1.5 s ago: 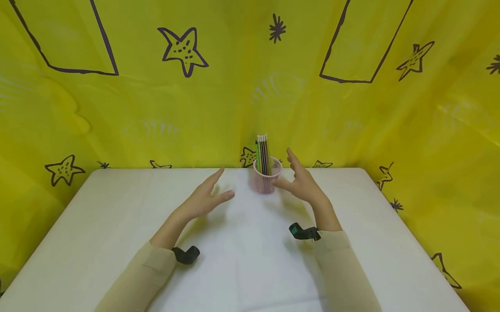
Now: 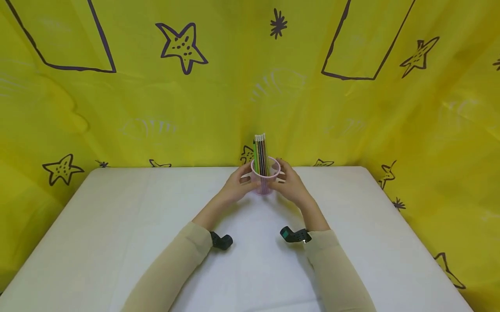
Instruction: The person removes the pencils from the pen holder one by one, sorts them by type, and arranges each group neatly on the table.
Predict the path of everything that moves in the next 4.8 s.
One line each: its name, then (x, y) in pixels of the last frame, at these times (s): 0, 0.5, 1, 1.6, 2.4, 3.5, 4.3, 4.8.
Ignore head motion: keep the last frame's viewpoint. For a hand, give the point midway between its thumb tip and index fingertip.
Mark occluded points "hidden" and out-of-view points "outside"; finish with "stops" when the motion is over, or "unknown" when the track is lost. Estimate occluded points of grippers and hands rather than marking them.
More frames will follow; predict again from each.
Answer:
pink pen holder with pencils: (265, 176) (258, 180) (254, 187) (248, 193) (241, 203) (235, 212) stops
yellow pencil: hidden hidden hidden hidden hidden (244, 188) (250, 183) (256, 177)
left hand: (262, 171) (255, 176) (252, 180) (246, 187) (239, 197) (231, 207) stops
right hand: (278, 171) (270, 174) (266, 182) (262, 190) (256, 198) (248, 182) (255, 177) (263, 169)

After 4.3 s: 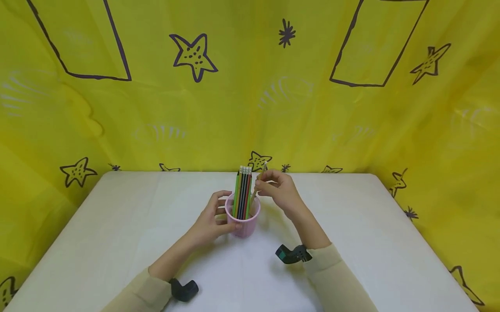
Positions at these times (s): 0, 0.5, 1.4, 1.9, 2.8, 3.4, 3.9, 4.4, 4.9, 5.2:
yellow pencil: (257, 188) (263, 182) (280, 175) (288, 179) (284, 195) (283, 203) (282, 209) (279, 212) stops
right hand: (262, 182) (271, 175) (291, 164) (295, 166) (286, 181) (285, 188) (282, 194) (278, 195) stops

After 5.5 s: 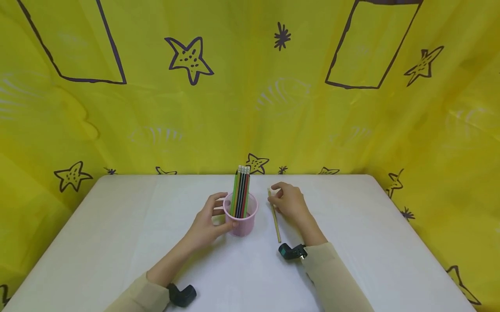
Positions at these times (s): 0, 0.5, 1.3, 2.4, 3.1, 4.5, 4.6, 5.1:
red pencil: (246, 192) (246, 192) (249, 195) (246, 194) (247, 194) (271, 176) stops
right hand: (275, 193) (264, 174) (263, 177) (252, 186) (250, 192) (282, 158) stops

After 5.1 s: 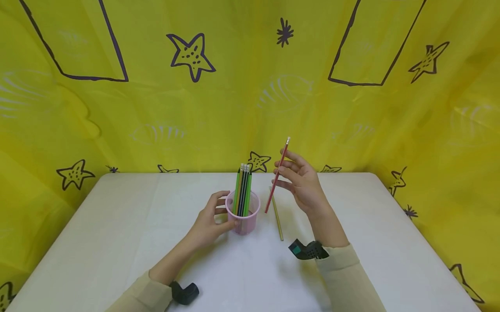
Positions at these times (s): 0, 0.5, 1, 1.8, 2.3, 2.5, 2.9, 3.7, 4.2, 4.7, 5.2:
red pencil: (277, 175) (286, 171) (291, 171) (290, 180) (289, 185) (291, 187) (291, 191) (291, 198) (290, 201) (289, 206) (289, 207)
right hand: (286, 159) (292, 158) (296, 160) (294, 168) (294, 173) (295, 174) (294, 179) (293, 185) (291, 189) (290, 194) (290, 198)

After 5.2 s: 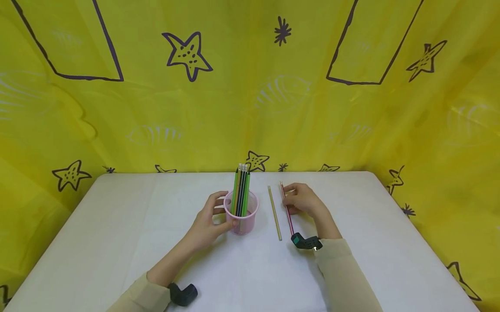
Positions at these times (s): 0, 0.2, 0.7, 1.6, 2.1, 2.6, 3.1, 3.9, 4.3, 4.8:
right hand: (288, 198) (288, 199) (289, 199) (283, 183) (258, 175) (250, 179) (257, 179) (255, 180) (250, 187) (249, 188)

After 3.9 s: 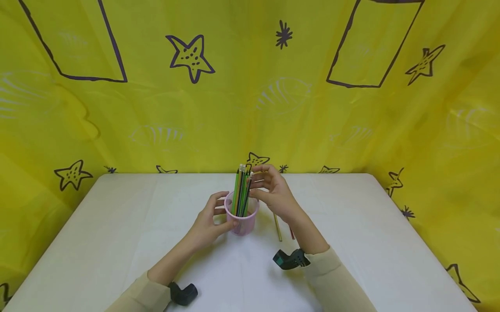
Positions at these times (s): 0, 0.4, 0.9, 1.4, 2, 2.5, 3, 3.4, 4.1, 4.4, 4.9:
black striped pencil: (246, 194) (244, 194) (243, 194) (251, 191) (265, 184) (280, 176) (289, 174) (294, 173) (299, 177) (301, 179) (302, 184)
right hand: (256, 181) (251, 188) (250, 188) (257, 181) (276, 169) (293, 162) (305, 157) (309, 156) (312, 157) (312, 159) (311, 164)

